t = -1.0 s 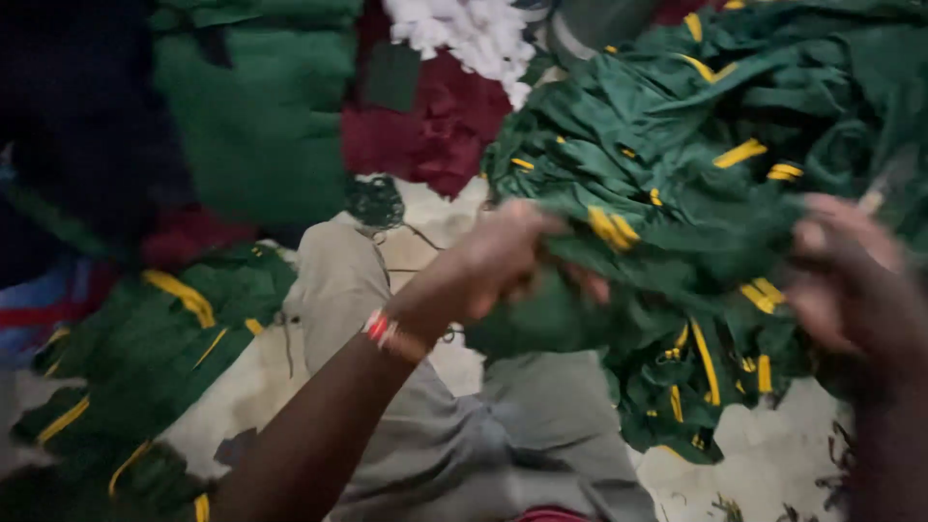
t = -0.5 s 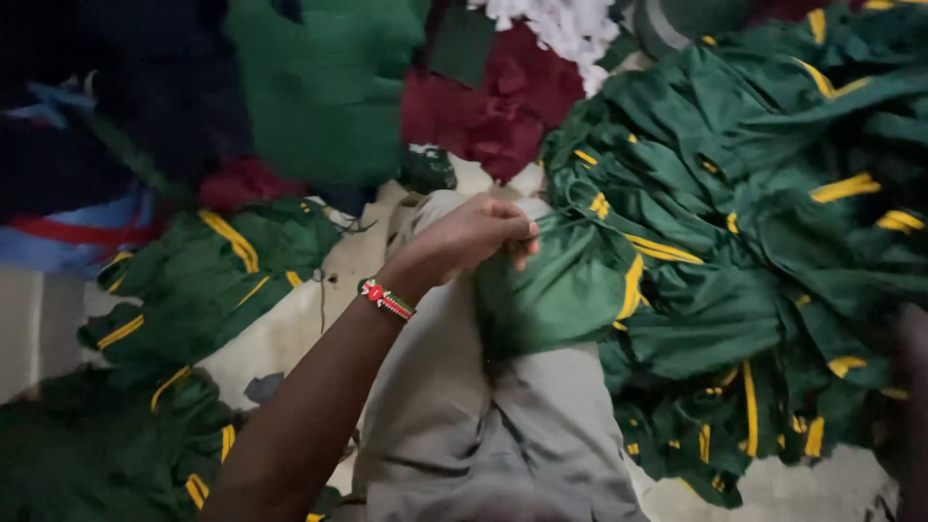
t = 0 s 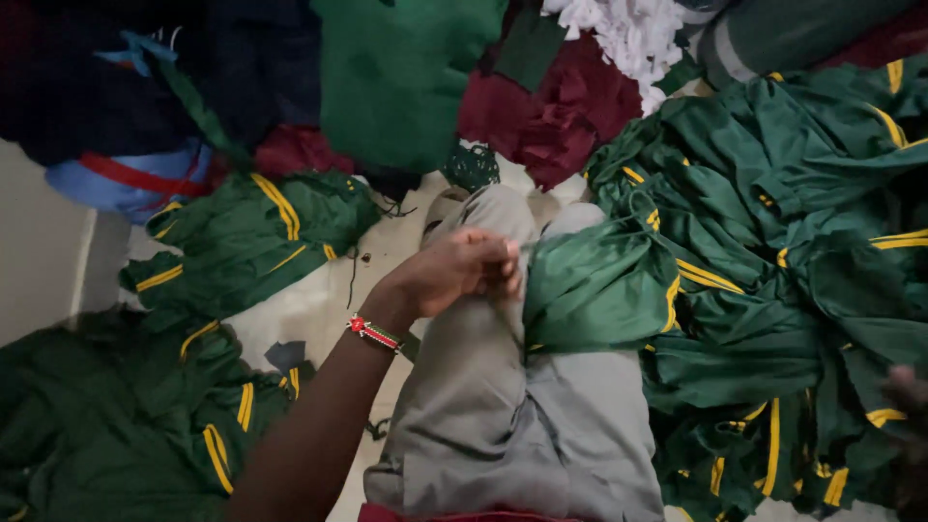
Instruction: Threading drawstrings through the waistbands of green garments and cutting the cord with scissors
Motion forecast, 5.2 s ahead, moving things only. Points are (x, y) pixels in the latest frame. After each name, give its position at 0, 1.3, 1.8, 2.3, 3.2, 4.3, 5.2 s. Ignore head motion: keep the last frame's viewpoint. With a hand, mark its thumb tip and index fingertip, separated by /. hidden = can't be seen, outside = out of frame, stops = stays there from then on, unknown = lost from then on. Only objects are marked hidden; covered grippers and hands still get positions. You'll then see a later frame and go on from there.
green garment with yellow stripes: (597, 287) (610, 287) (610, 287) (610, 287) (598, 270) (97, 245) (97, 245)
metal scissors: hidden outside outside outside (911, 317) stops
dark green drawstring cord: (471, 168) (491, 260) (498, 255) (494, 252) (647, 300) (606, 289) (566, 257)
thin metal threading needle: hidden hidden hidden hidden (608, 350) hidden (562, 257)
left hand: (520, 251)/(513, 273) (506, 250)/(505, 269) (521, 246)/(521, 265) (517, 243)/(517, 264) (675, 243)/(641, 182) unknown

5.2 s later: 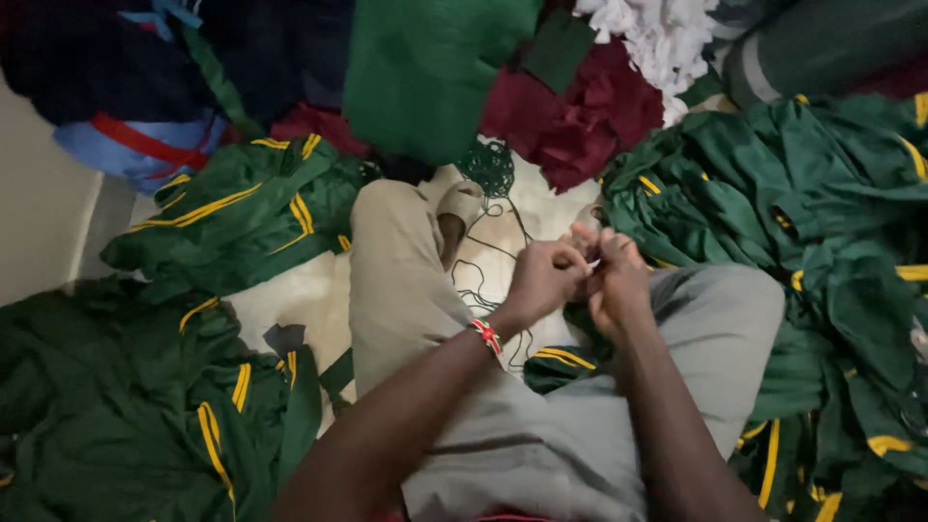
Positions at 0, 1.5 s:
thin metal threading needle: (594, 265) (582, 285)
right hand: (609, 233)/(613, 246) (590, 238)/(585, 238)

